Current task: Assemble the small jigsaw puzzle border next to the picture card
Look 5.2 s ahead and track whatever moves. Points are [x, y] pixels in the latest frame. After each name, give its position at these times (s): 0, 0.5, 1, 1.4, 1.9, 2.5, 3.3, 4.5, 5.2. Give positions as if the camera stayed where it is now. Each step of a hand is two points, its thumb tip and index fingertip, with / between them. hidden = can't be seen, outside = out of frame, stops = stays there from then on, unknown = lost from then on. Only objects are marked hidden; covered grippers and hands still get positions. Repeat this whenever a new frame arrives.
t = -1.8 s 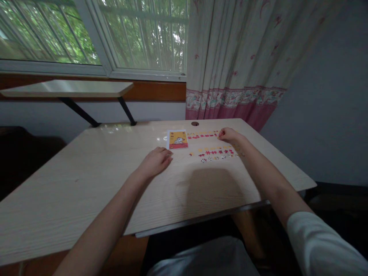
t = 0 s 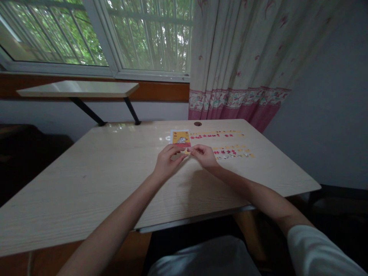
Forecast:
yellow jigsaw edge piece: [183, 152] [184, 152] [185, 152] [184, 150] [184, 152] [171, 150] [181, 155] [185, 153] [173, 144]
yellow jigsaw piece with red spot: [188, 152] [187, 151] [188, 153] [189, 151] [189, 151] [188, 152] [186, 154] [187, 152] [175, 145]
right hand: [188, 150]/[188, 153] [188, 153]/[187, 149] [189, 152]/[188, 153] [190, 151]/[189, 151] [188, 152]/[188, 152] [178, 176]/[172, 172] [185, 158]/[184, 155] [188, 154]/[187, 154] [192, 151]/[191, 153]

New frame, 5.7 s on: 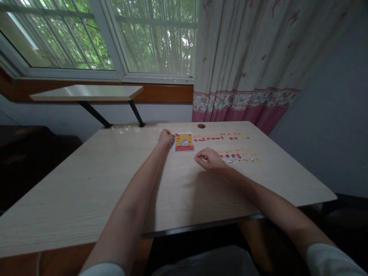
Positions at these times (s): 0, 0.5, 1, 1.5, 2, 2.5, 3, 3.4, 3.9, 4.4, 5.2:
yellow jigsaw edge piece: [174, 136] [173, 142] [171, 149] [168, 158] stops
yellow jigsaw piece with red spot: [176, 137] [174, 143] [172, 150] [170, 159] stops

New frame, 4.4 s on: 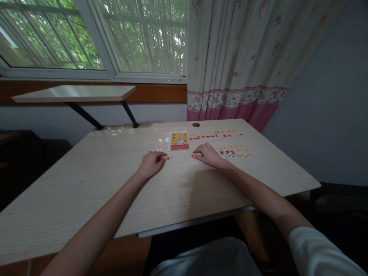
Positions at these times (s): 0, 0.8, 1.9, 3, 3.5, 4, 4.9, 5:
right hand: [193, 156]/[193, 154] [193, 157]/[193, 154] [193, 156]/[193, 154] [224, 134]/[222, 133] stops

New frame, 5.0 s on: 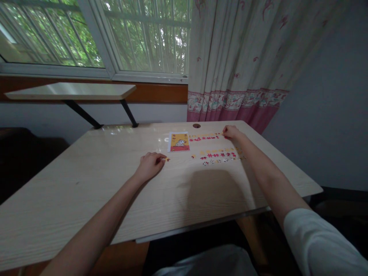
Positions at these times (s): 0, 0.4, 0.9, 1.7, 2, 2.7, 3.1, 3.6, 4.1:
yellow jigsaw edge piece: [166, 159] [166, 159] [175, 160] [166, 159] stops
small yellow jigsaw piece: [224, 133] [200, 134] [179, 160] [173, 159] [173, 158] [174, 158] [211, 132] [224, 132] [224, 133]
left hand: [164, 160]/[165, 158] [164, 160]/[166, 158] [176, 160]/[176, 162] [164, 157]/[166, 157] stops
right hand: [224, 135]/[224, 134] [202, 135]/[200, 133] [177, 159]/[179, 155] [176, 160]/[175, 159] [175, 159]/[173, 160] [176, 158]/[175, 158] [212, 134]/[212, 133] [224, 133]/[224, 132] [226, 133]/[225, 132]

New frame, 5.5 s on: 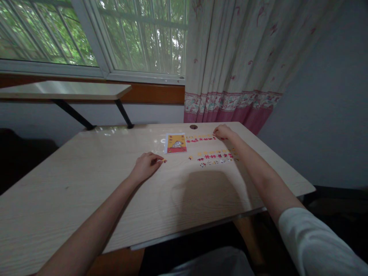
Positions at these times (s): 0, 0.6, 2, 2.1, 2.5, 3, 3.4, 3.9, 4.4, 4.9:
left hand: [162, 161]/[163, 160] [162, 161]/[163, 160] [163, 161]/[163, 160] [163, 161]/[163, 159] [166, 161]/[163, 162] [170, 158]/[166, 156] stops
right hand: [215, 136]/[215, 134] [214, 137]/[214, 136] [196, 173]/[194, 173] [196, 174]/[194, 173] [196, 174]/[194, 174] [196, 174]/[194, 174] [196, 174]/[194, 174] [196, 174]/[194, 173] [196, 174]/[193, 173] [179, 165]/[175, 161]

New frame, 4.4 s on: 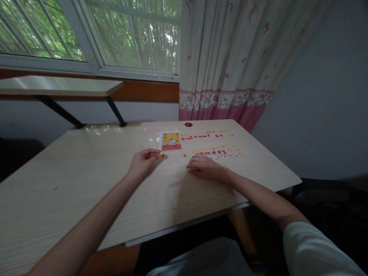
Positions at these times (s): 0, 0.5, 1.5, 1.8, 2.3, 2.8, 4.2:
yellow jigsaw edge piece: [161, 155] [162, 155] [167, 159] [166, 158] [166, 159] [172, 155] [163, 159]
yellow jigsaw piece with red spot: [164, 156] [165, 157] [172, 161] [180, 150] [189, 145] [189, 144] [185, 153]
left hand: [163, 155]/[160, 153] [164, 156]/[162, 153] [167, 160]/[166, 154] [167, 160]/[165, 156] [167, 161]/[165, 159] [171, 158]/[173, 158] [161, 159]/[164, 159]
right hand: [191, 171]/[188, 170] [174, 162]/[170, 159] [172, 163]/[172, 161] [183, 152]/[183, 149] [191, 144]/[191, 141] [192, 143]/[191, 141] [186, 156]/[186, 154]

